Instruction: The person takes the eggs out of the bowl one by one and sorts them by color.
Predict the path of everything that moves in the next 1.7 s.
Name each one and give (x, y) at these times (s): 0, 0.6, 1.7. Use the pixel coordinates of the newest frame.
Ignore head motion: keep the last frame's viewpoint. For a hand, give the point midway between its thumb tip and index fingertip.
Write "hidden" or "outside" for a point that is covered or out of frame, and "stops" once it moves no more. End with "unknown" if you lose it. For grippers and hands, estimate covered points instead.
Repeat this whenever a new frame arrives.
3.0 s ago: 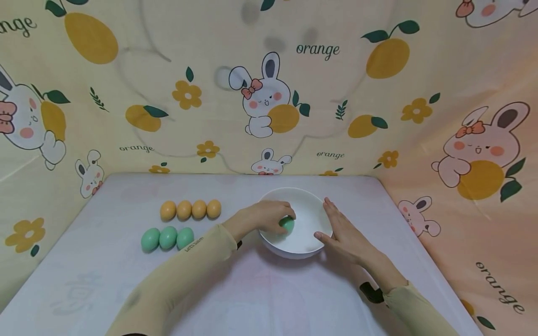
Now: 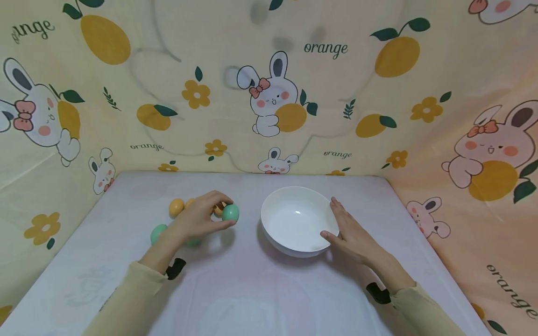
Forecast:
green egg: (230, 214) (215, 226) hidden
left hand: (239, 214) (224, 226) unknown

